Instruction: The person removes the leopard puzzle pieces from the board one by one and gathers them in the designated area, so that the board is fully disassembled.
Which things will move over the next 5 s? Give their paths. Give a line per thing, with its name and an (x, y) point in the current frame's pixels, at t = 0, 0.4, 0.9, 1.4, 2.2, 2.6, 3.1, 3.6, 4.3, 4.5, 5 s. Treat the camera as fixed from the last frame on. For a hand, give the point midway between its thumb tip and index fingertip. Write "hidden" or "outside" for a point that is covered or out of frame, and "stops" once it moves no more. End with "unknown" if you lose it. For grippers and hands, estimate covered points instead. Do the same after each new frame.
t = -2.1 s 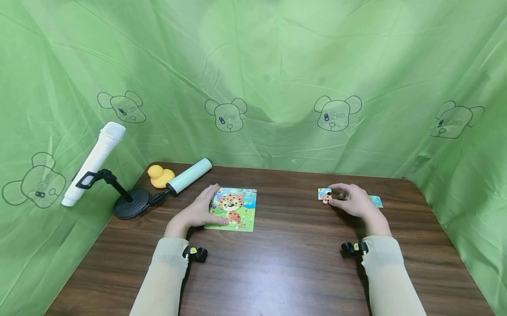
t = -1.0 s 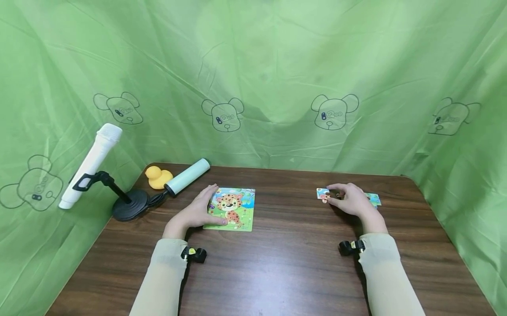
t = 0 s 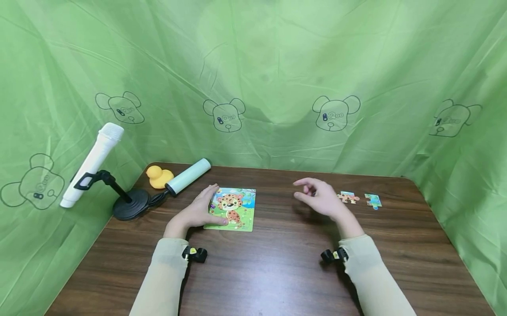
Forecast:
right hand: (295, 191) (268, 204) (248, 205) (242, 208) (245, 211) (244, 213) (245, 211) (245, 212) (246, 211) stops

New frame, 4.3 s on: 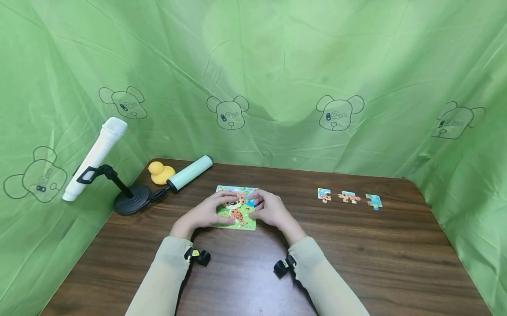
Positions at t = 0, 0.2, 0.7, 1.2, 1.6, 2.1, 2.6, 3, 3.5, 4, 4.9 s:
green and blue jigsaw piece: (249, 204) (248, 203) (250, 202) (274, 198) (321, 205) (368, 210) (378, 221) stops
right hand: (247, 209) (247, 209) (251, 209) (278, 199) (326, 206) (375, 212) (385, 221) (385, 222) (387, 222) (386, 222) (370, 207)

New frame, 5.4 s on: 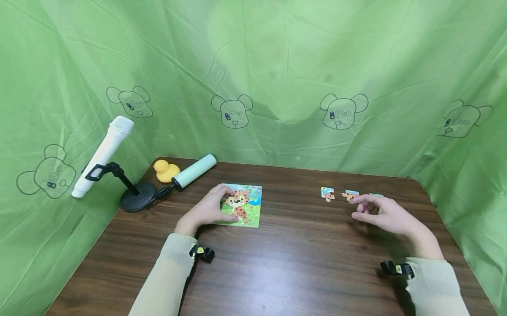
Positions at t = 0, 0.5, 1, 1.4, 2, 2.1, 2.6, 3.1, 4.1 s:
right hand: (353, 211) (332, 215) (296, 203) (250, 202) (238, 204) stops

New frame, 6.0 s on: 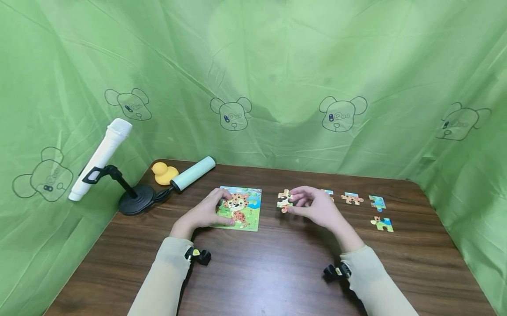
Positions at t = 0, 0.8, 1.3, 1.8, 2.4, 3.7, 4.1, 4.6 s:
leopard face jigsaw piece: (285, 201) (347, 205) (358, 216) (354, 218) stops
right hand: (288, 203) (353, 207) (364, 218) (360, 221) (362, 222) (351, 212) (341, 205) (303, 209)

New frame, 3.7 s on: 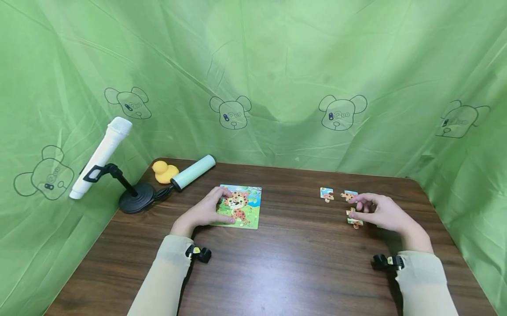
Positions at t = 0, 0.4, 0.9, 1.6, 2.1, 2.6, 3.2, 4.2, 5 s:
leopard cheek jigsaw piece with green edge: (223, 204) (223, 204) (223, 204) (223, 204) (224, 202) (224, 201) (226, 201) (231, 200) (253, 198)
right hand: (351, 210) (340, 204) (302, 207) (237, 200) (226, 204) (226, 205) (226, 205) (230, 204) (252, 201)

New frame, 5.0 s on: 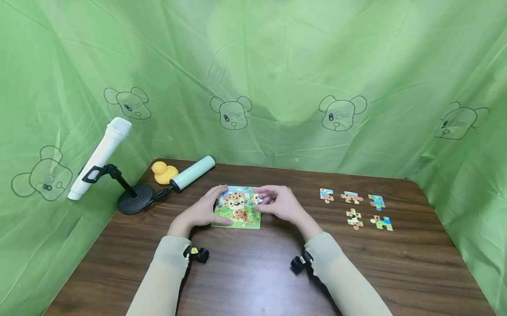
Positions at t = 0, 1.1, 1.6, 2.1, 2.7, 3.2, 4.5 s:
leopard cheek jigsaw piece with green edge: (253, 199) (322, 203) (329, 211) (329, 213) stops
right hand: (252, 202) (324, 206) (332, 213) stops

